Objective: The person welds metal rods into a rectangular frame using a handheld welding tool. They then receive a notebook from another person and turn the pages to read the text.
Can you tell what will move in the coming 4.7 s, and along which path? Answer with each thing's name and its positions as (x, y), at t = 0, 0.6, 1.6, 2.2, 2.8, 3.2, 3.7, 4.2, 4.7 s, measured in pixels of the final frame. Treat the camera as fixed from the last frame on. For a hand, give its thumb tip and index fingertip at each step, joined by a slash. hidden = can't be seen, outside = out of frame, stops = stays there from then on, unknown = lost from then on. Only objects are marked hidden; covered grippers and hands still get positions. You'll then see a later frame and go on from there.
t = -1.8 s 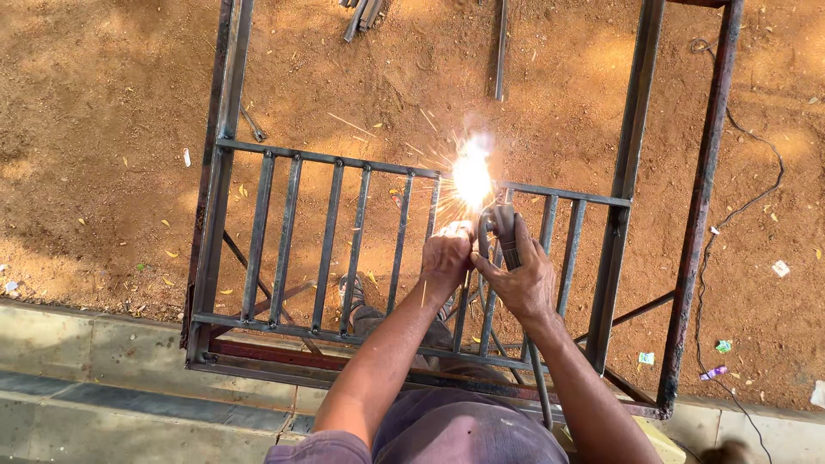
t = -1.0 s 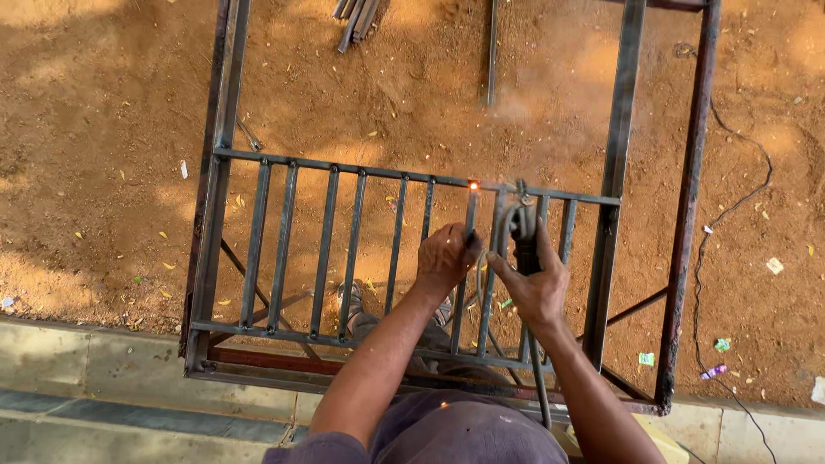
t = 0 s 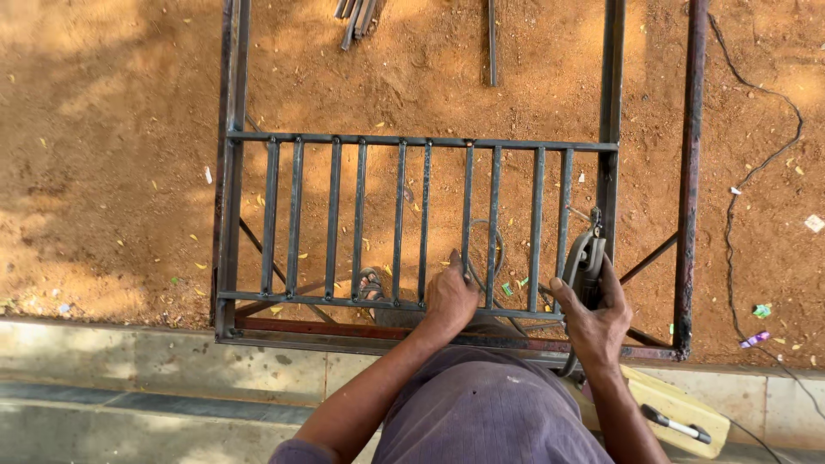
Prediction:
welding electrode holder: (589, 264) (572, 341) (470, 358) (466, 358) (460, 358) (458, 357) (458, 357) (456, 357) (467, 365)
left hand: (468, 281)/(451, 251) (466, 286)/(460, 245) (475, 233)/(485, 236) (474, 242)/(483, 243) (472, 243)/(481, 244) (471, 242)/(481, 243) (470, 244)/(480, 244) stops
right hand: (559, 284)/(602, 256) (526, 359)/(585, 336) (432, 369)/(489, 350) (432, 371)/(487, 350) (428, 371)/(483, 350) (428, 369)/(482, 348) (425, 369)/(482, 350) (423, 368)/(482, 349) (436, 369)/(492, 358)

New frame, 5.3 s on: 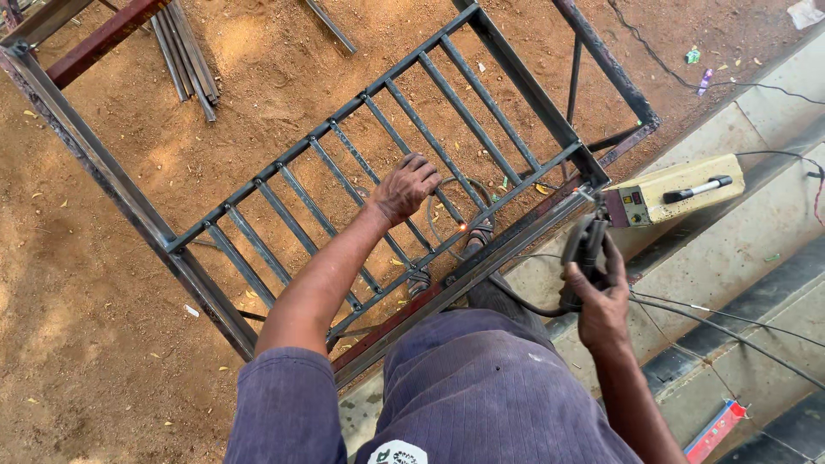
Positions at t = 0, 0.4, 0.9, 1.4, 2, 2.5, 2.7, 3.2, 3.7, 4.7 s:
welding electrode holder: (586, 255) (759, 241) (695, 119) (636, 59) (524, 29) (620, 12) (671, 87) (665, 143) (660, 157) (674, 135)
left hand: (430, 183)/(436, 177) (423, 170)/(422, 173) (433, 198)/(435, 201) (436, 130)/(415, 140) (416, 110)/(413, 123) (420, 115)/(412, 126) (416, 117)/(405, 122) (409, 128)/(401, 136) (412, 124)/(401, 133) (422, 121)/(410, 130)
right hand: (580, 275)/(607, 242) (758, 240)/(741, 225) (696, 136)/(679, 145) (645, 74)/(627, 76) (537, 48)/(527, 42) (614, 44)/(614, 43) (656, 115)/(669, 110) (642, 156)/(667, 147) (628, 170)/(629, 172) (514, 158)/(524, 146)

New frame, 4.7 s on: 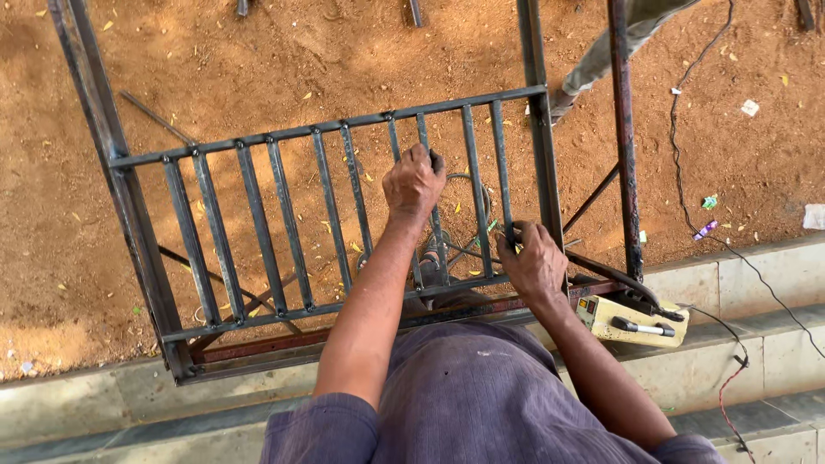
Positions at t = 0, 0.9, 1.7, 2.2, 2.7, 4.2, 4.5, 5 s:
flat metal chisel bar: (513, 236) (482, 212) (463, 199) (455, 158) (442, 154) (461, 168) (497, 259) (456, 333)
right hand: (499, 237)/(515, 230) (475, 224)/(493, 223) (466, 202)/(457, 206) (450, 146)/(454, 156) (436, 143)/(440, 154) (457, 173)/(457, 179) (487, 268)/(489, 245) (451, 343)/(452, 318)

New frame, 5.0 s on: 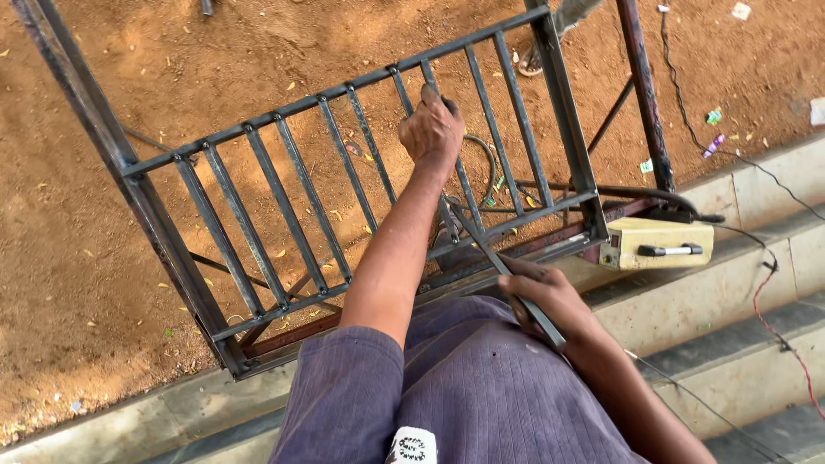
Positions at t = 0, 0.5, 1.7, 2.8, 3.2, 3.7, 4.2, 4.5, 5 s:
flat metal chisel bar: (508, 273) (492, 264) (509, 286) (556, 231) (556, 234) (531, 239) (569, 203) (564, 228) (524, 234)
right hand: (507, 283)/(499, 262) (488, 252)/(483, 250) (510, 296)/(512, 269) (632, 240)/(580, 234) (623, 241)/(559, 233) (611, 248)/(562, 232) (622, 242)/(617, 213) (621, 263)/(625, 238) (603, 250)/(545, 229)

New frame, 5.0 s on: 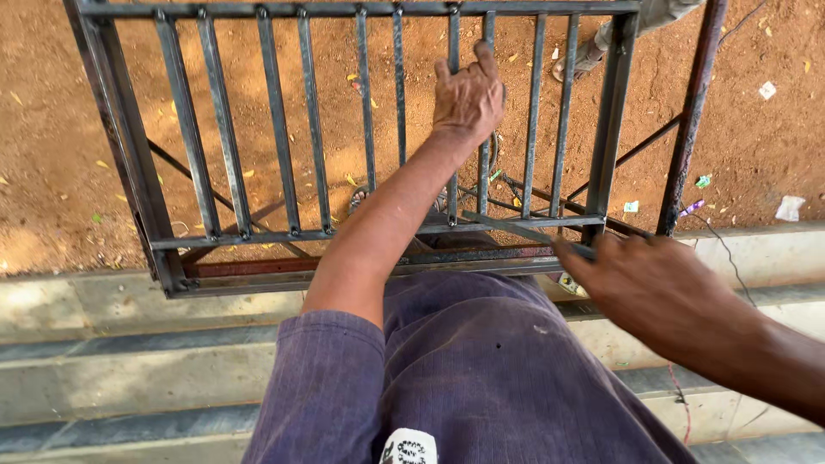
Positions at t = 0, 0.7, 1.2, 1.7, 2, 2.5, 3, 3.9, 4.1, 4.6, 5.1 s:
flat metal chisel bar: (531, 233) hidden hidden hidden hidden (516, 226) (550, 239) (534, 231) (507, 232) (545, 215) (578, 241)
left hand: (492, 78)/(482, 40) (503, 74)/(489, 43) (517, 86)/(491, 44) (517, 86)/(494, 49) (511, 75)/(493, 32) (510, 90)/(495, 60) (488, 106)/(468, 58) (483, 95)/(474, 61) (480, 97)/(475, 69) (478, 102)/(468, 73) (486, 170)/(466, 133)
right hand: (608, 275)/(555, 235) (495, 235)/(491, 217) (500, 254)/(497, 248) (503, 291)/(503, 284) (499, 250)/(501, 242) (555, 261)/(529, 233) (611, 285)/(586, 248) (622, 255)/(569, 230) (599, 260)/(543, 232) (589, 288)/(575, 238) (594, 291)/(604, 269)

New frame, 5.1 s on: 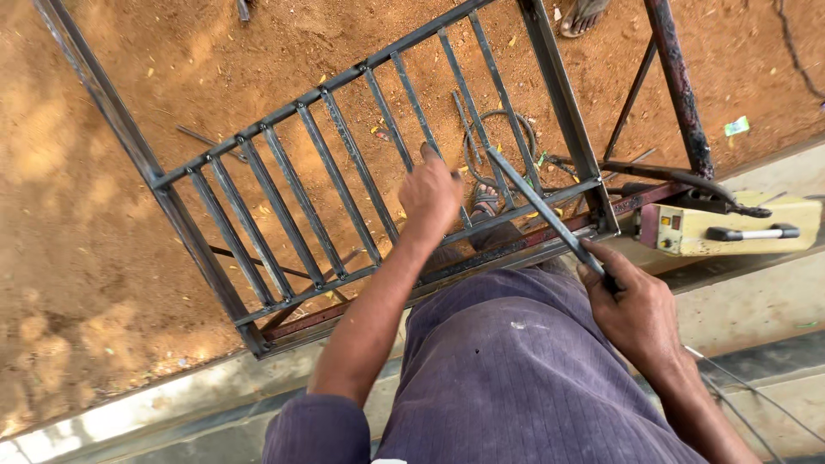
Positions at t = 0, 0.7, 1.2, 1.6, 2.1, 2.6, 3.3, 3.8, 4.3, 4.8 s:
flat metal chisel bar: (549, 217) (558, 195) (500, 233) (495, 254) (475, 250) (493, 244) (521, 198) (475, 106) (455, 107) (465, 108)
left hand: (456, 176)/(423, 151) (453, 199)/(413, 154) (455, 176)/(426, 164) (451, 189)/(414, 156) (456, 186)/(419, 164) (440, 150)/(414, 142) (429, 98)/(421, 106) (458, 110)/(446, 116) (467, 119)/(451, 118) (469, 119)/(455, 118)
right hand: (584, 264)/(592, 236) (587, 251)/(595, 224) (527, 286)/(528, 269) (492, 268)/(497, 244) (465, 259)/(470, 237) (486, 252)/(493, 230) (520, 220)/(520, 184) (478, 120)/(472, 101) (445, 115)/(447, 98) (461, 112)/(473, 90)

